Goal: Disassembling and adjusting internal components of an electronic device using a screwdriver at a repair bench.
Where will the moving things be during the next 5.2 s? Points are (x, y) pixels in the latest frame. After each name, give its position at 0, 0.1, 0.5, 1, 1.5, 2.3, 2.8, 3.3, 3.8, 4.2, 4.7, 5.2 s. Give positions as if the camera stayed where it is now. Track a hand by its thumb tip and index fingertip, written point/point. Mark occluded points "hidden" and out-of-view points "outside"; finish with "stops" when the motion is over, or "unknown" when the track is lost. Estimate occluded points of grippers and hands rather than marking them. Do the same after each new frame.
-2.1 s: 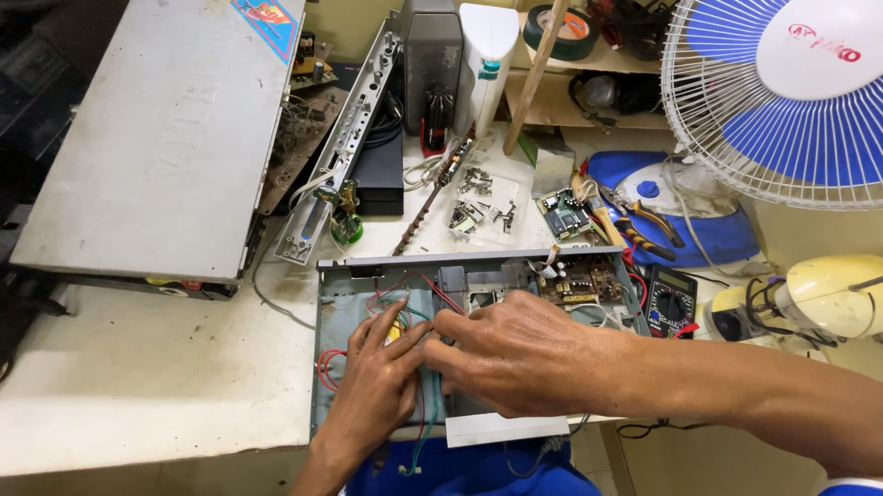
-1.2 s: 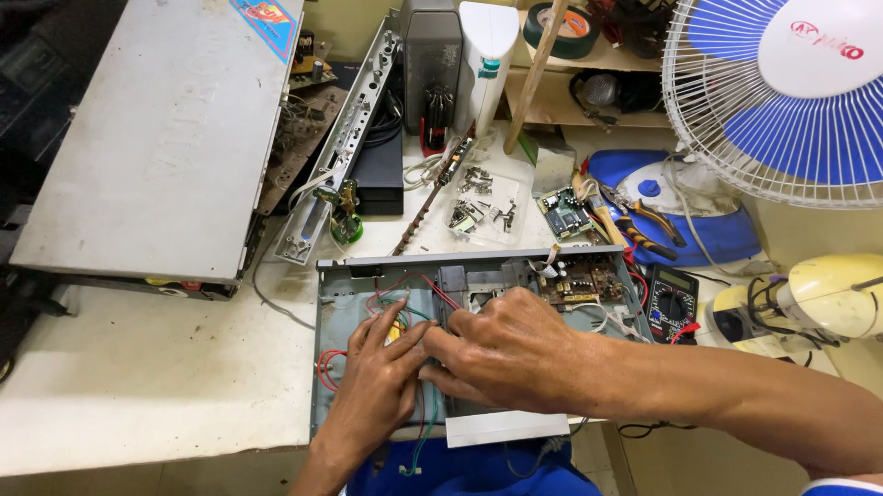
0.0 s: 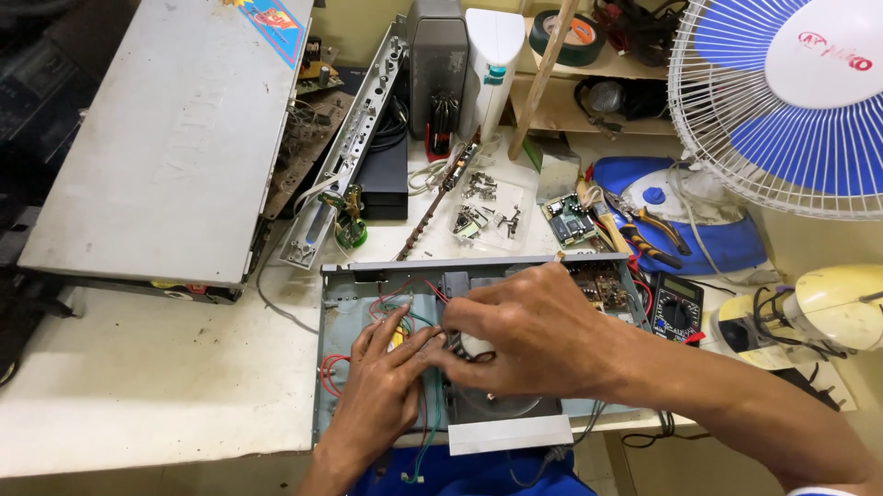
red and white handled screwdriver: (472, 346) (482, 328) (581, 223) (620, 222) (648, 223) (613, 234) stops
red wire pair with white connector: (436, 292) (436, 292) (436, 292) (436, 292) (454, 299) (464, 292) (408, 189) (402, 220) (385, 168) (366, 140) (362, 144) (392, 184)
left hand: (416, 369)/(444, 339) (415, 371)/(445, 332) (410, 363)/(435, 317) (410, 350)/(429, 305) (409, 308)/(435, 274) (426, 291)/(437, 281) (381, 238)/(386, 226) (366, 239)/(378, 217) (355, 219)/(364, 209) (342, 215)/(351, 206) (346, 215)/(351, 205) (369, 225)/(371, 216)
right hand: (426, 353)/(465, 335) (449, 336)/(474, 313) (629, 214)/(616, 217) (613, 255)/(602, 217) (613, 237)/(620, 236) (582, 244)/(584, 239) stops

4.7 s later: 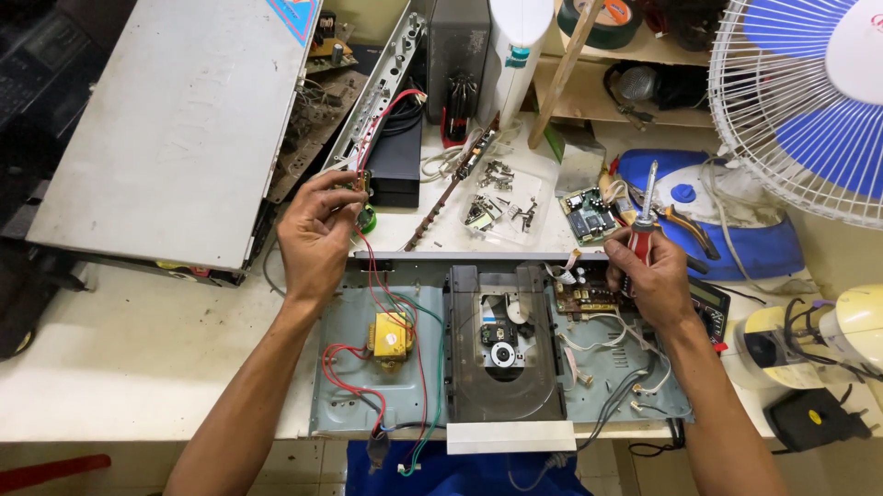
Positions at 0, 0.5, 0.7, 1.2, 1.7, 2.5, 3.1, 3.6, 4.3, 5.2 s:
red and white handled screwdriver: (642, 236) (641, 235) (640, 234) (642, 232) (641, 235) (702, 252) (664, 272) (650, 267) (642, 270) (639, 271)
open DVD player chassis: (497, 349) (497, 349) (497, 349) (497, 349) (497, 349) (496, 348) (496, 349) (484, 349) (474, 349) (469, 348)
red wire pair with white connector: (373, 131) (403, 175) (422, 206) (448, 243) (458, 239) stops
left hand: (356, 204)/(361, 194) (379, 216)/(382, 206) (394, 225)/(397, 218) (416, 253)/(433, 219) (421, 269)/(444, 246) (417, 268)/(441, 251) (411, 265)/(428, 241) (398, 259)/(416, 253) (417, 262)/(433, 253) (553, 376)/(571, 353)
right hand: (607, 241)/(608, 237) (606, 241)/(608, 237) (606, 241)/(608, 239) (605, 240)/(609, 238) (607, 241)/(608, 239) (668, 253)/(676, 267) (644, 286)/(659, 275) (633, 286)/(641, 277) (626, 290)/(635, 278) (616, 289)/(629, 281)

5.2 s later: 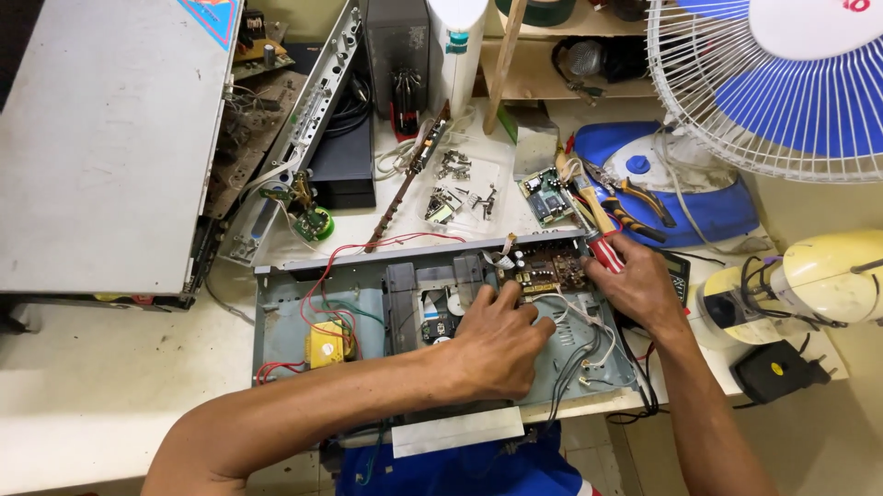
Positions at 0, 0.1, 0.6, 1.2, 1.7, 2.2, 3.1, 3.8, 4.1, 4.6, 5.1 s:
red and white handled screwdriver: (600, 248) (601, 249) (613, 237) (615, 226) (613, 223) (611, 213) (607, 212) (601, 227) (602, 232) stops
small green circuit board with knobs and jack: (299, 201) (299, 201) (299, 201) (299, 201) (299, 201) (299, 201) (299, 201) (306, 207) (301, 200) (300, 197) (297, 129)
left hand: (524, 362)/(540, 337) (524, 362)/(541, 337) (524, 361)/(548, 344) (507, 349)/(528, 339) (515, 329)/(536, 323) (513, 334)/(531, 337) (506, 321)/(527, 326) (269, 223)/(312, 161) (282, 234)/(323, 212) (288, 226)/(318, 202) (318, 148)/(292, 101)
right hand: (580, 268)/(592, 258) (580, 267)/(592, 257) (588, 247)/(600, 242) (596, 237)/(607, 229) (592, 237)/(605, 221) (601, 232)/(611, 196) (606, 234)/(617, 203) (595, 248)/(609, 219) stops

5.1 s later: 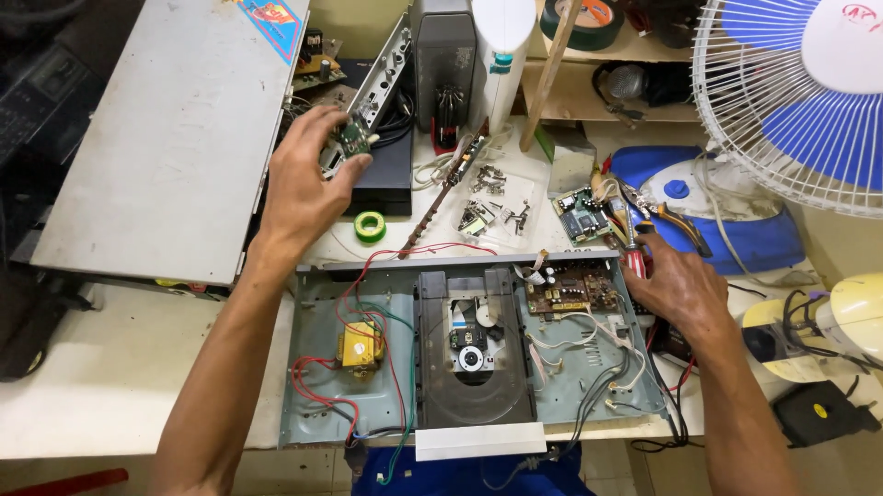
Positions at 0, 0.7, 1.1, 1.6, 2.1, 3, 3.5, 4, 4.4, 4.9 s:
small green circuit board with knobs and jack: (349, 138) (283, 91) (282, 141) (232, 232) (230, 257) (226, 295) (242, 297) (260, 291) (268, 282) (236, 298)
long silver front panel: (362, 116) (362, 116) (362, 116) (362, 116) (362, 116) (362, 116) (362, 116) (362, 116) (362, 116) (347, 141)
tiny circuit board with white cable: hidden (318, 186) (318, 186) (318, 186) (318, 186) (318, 186) (318, 186) (317, 194) (321, 202) (343, 192)
left hand: (366, 157)/(346, 112) (287, 100)/(285, 78) (296, 155)/(284, 117) (240, 257)/(224, 214) (239, 283)/(223, 238) (228, 326)/(222, 279) (250, 327)/(238, 284) (272, 325)/(255, 279) (282, 313)/(265, 267) (258, 327)/(234, 285)
right hand: (628, 270)/(642, 238) (626, 264)/(642, 241) (626, 274)/(645, 237) (632, 275)/(656, 238) (621, 282)/(631, 256) (620, 278)/(623, 264) (530, 242)/(533, 227) (317, 221)/(331, 179) (306, 223)/(321, 201) (336, 217)/(337, 192)

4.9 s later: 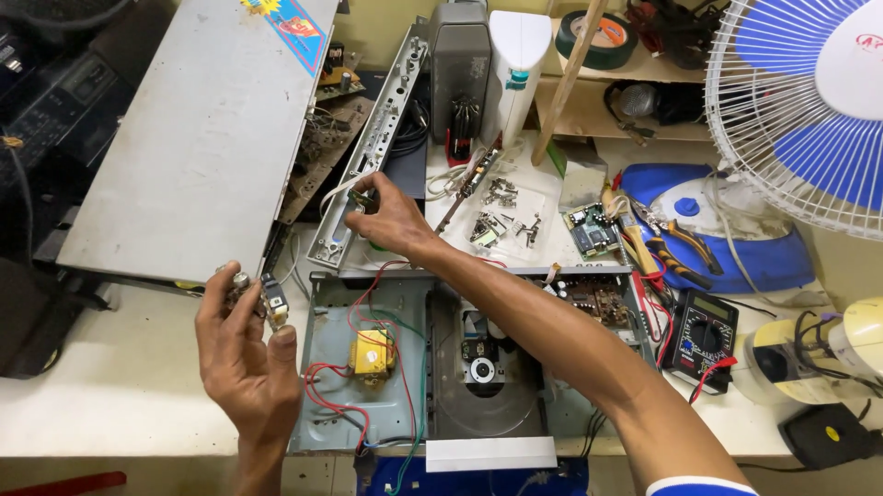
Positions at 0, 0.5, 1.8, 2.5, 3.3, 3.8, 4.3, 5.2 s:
small green circuit board with knobs and jack: (262, 298) (173, 359) (139, 406) (254, 447) (458, 300) (468, 309) (461, 322) (461, 322)
silver metal player cover with sticker: (208, 135) (208, 135) (208, 135) (208, 135) (208, 135) (208, 135) (205, 136) (183, 107)
left hand: (282, 327)/(259, 285) (204, 398)/(169, 345) (140, 395)/(146, 328) outside/(278, 450) (471, 334)/(468, 272) (473, 324)/(470, 295) (155, 162)/(88, 134) (97, 115)/(99, 146)
right hand: (354, 222)/(355, 198) (345, 223)/(350, 186) (302, 322)/(286, 275) (248, 380)/(220, 386) (455, 346)/(440, 334) (504, 256)/(494, 249) (314, 267)/(308, 234) (190, 252)/(190, 178)

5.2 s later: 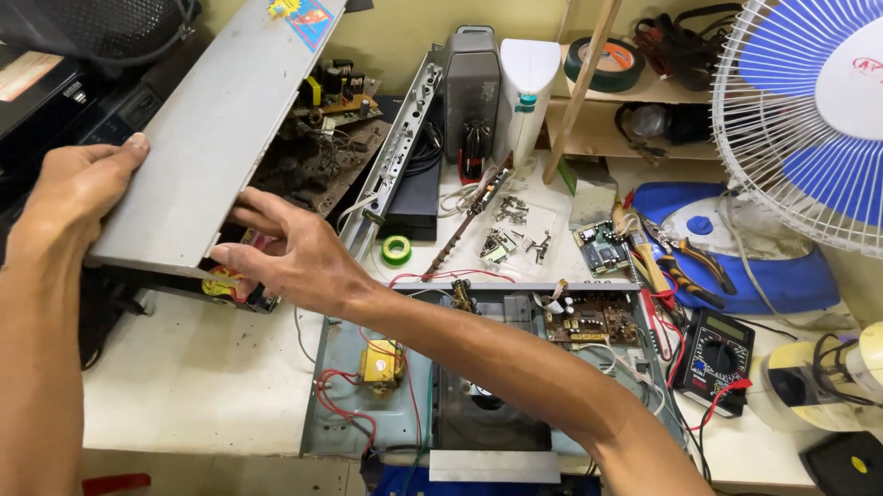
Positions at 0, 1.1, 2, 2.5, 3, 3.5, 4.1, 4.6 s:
silver metal player cover with sticker: (221, 128) (202, 128) (235, 143) (237, 150) (240, 148) (238, 147) (229, 147) (229, 147)
left hand: (148, 136)/(147, 162) (133, 123)/(124, 147) (158, 143)/(155, 160) (156, 148)/(153, 162) (163, 160)/(137, 153) (160, 184)/(120, 156) (280, 352)/(261, 335) (300, 350)/(310, 343)
right hand: (219, 254)/(222, 190) (377, 228)/(393, 221) (363, 235)/(399, 195) (355, 235)/(394, 193) (356, 241)/(405, 185) (371, 286)/(366, 267) (391, 290)/(377, 279) (424, 278)/(410, 285)

